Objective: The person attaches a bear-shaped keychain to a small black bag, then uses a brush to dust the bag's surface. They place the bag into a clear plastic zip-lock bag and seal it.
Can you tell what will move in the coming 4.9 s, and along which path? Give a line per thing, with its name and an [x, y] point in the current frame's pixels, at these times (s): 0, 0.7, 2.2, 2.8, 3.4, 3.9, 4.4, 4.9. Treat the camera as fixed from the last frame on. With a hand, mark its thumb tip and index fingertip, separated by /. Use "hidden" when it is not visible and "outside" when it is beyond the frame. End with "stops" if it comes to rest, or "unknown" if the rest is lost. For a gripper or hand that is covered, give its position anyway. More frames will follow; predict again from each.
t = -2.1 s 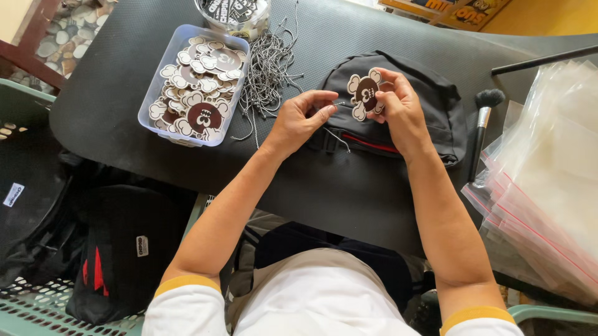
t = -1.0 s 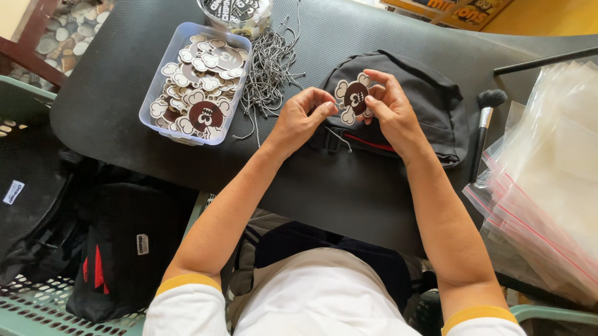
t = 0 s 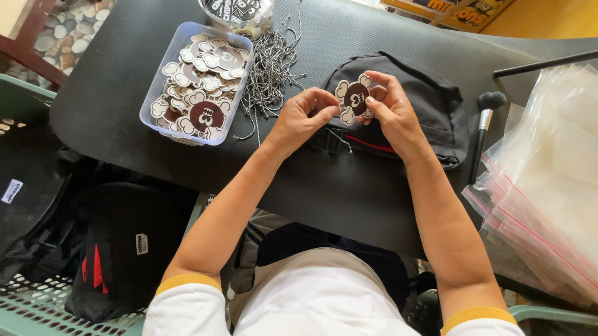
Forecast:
left hand: [339, 107]/[340, 97] [335, 102]/[339, 102] [334, 99]/[337, 102] [333, 100]/[338, 103] [337, 104]/[340, 105] [336, 102]/[339, 103] [336, 104]/[339, 107] [337, 143]/[344, 122]
right hand: [368, 99]/[366, 72] [367, 99]/[366, 73] [362, 101]/[363, 75] [362, 99]/[365, 75] [363, 98]/[368, 72] [337, 110]/[337, 104] [339, 107]/[344, 108] [357, 105]/[360, 104]

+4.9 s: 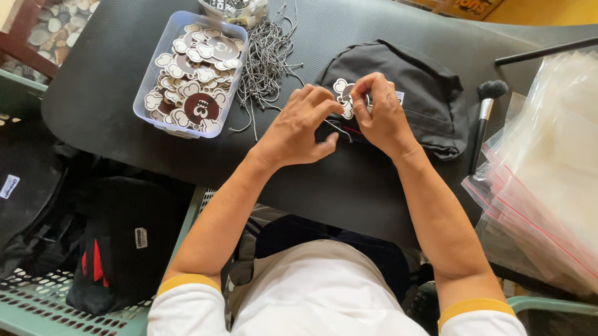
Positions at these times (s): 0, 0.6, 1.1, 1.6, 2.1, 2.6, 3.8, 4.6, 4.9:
brown and white bear-shaped tag: [349, 97] [353, 100] [339, 109] [337, 109] [339, 111] [340, 112] [336, 111] [334, 114] [331, 114]
short black and white string: [336, 126] [337, 108] [334, 102] [333, 93] [333, 91] [334, 92] [333, 88] [325, 96] [324, 95]
left hand: [335, 135]/[342, 113] [331, 101]/[333, 99] [331, 99]/[332, 97] [334, 99]/[336, 98] [334, 99]/[336, 96] [334, 100]/[336, 95] [330, 99]/[329, 101] [323, 103]/[322, 106] [327, 97]/[322, 103]
right hand: [355, 96]/[359, 95] [361, 87]/[365, 81] [349, 90]/[351, 84] [338, 89]/[346, 84] [335, 93]/[334, 85] [338, 87]/[335, 85] [341, 90]/[341, 85] [324, 88]/[322, 91] [325, 94]/[324, 84]

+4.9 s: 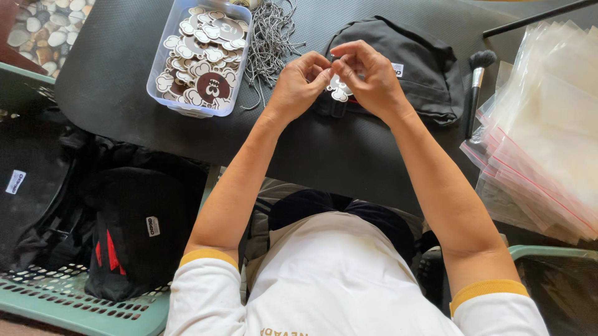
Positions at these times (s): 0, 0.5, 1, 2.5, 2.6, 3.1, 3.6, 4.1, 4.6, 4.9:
right hand: [335, 65]/[333, 55] [335, 74]/[336, 71] [340, 77]/[338, 63] [334, 79]/[335, 72] [330, 76]/[334, 70] [335, 66]/[341, 54] [334, 64]/[342, 56] [333, 68]/[332, 70] [334, 70]/[329, 51] [335, 68]/[331, 59]

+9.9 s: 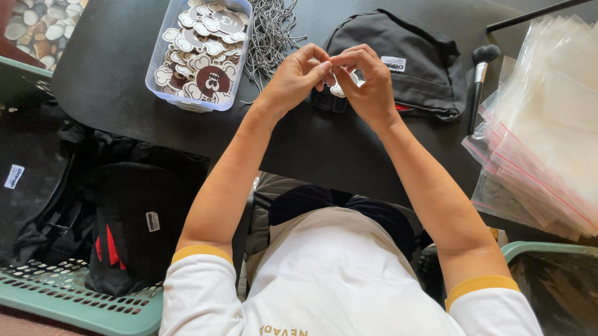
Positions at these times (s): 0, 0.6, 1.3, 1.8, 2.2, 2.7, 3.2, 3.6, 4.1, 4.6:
brown and white bear-shaped tag: [343, 82] [342, 81] [340, 78] [339, 79] [344, 79] [333, 60] [341, 54] stops
short black and white string: [332, 63] [325, 67] [330, 71] [330, 72] [322, 80] [329, 85] stops
left hand: [331, 64]/[329, 68] [321, 57]/[321, 61] [323, 59]/[321, 63] [323, 63]/[320, 65] [320, 62]/[319, 63] [326, 67]/[328, 61] [340, 77]/[336, 67] [347, 60]/[342, 53] [350, 53]/[346, 42] [349, 55]/[346, 47]
right hand: [333, 67]/[331, 65] [335, 68]/[332, 64] [339, 69]/[341, 64] [341, 73]/[341, 68] [333, 91]/[356, 65] [372, 70]/[383, 45] [396, 75]/[416, 60] [399, 76]/[417, 60] [386, 80]/[401, 55] [392, 79]/[405, 60]

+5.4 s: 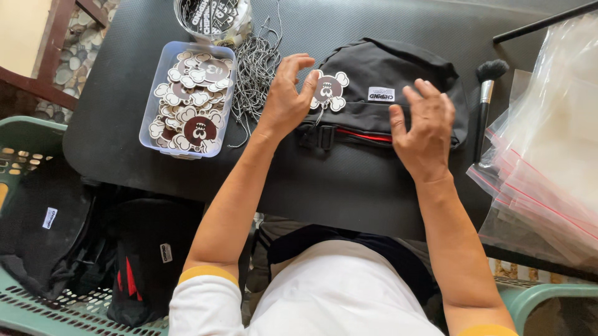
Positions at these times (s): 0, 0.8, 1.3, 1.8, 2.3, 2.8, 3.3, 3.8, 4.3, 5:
brown and white bear-shaped tag: [327, 91] [327, 91] [327, 91] [327, 91] [327, 91] [327, 91] [327, 91] [327, 91] [327, 91] [348, 96]
small black bag with red zipper: [383, 95] [383, 95] [383, 95] [383, 95] [383, 95] [383, 95] [383, 95] [383, 95] [383, 95] [421, 88]
black brush with silver band: [484, 105] [469, 74] [394, 91] [474, 90] [496, 76] [494, 95] [416, 76] [408, 54] [483, 66] [555, 61]
left hand: [316, 73]/[316, 63] [332, 71]/[317, 62] [333, 80]/[321, 67] [342, 76]/[335, 63] [367, 102]/[370, 104] [358, 100]/[371, 106] [353, 134]/[344, 98] [348, 136]/[328, 107] [349, 137]/[335, 100] [361, 142]/[356, 101]
right hand: [394, 108]/[405, 89] [477, 89]/[481, 70] [399, 102]/[397, 91] [478, 96]/[479, 90] [510, 86]/[509, 76] [500, 75]/[508, 90] [432, 79]/[431, 75] [412, 55]/[413, 53] [482, 72]/[477, 62] [528, 89]/[544, 64]

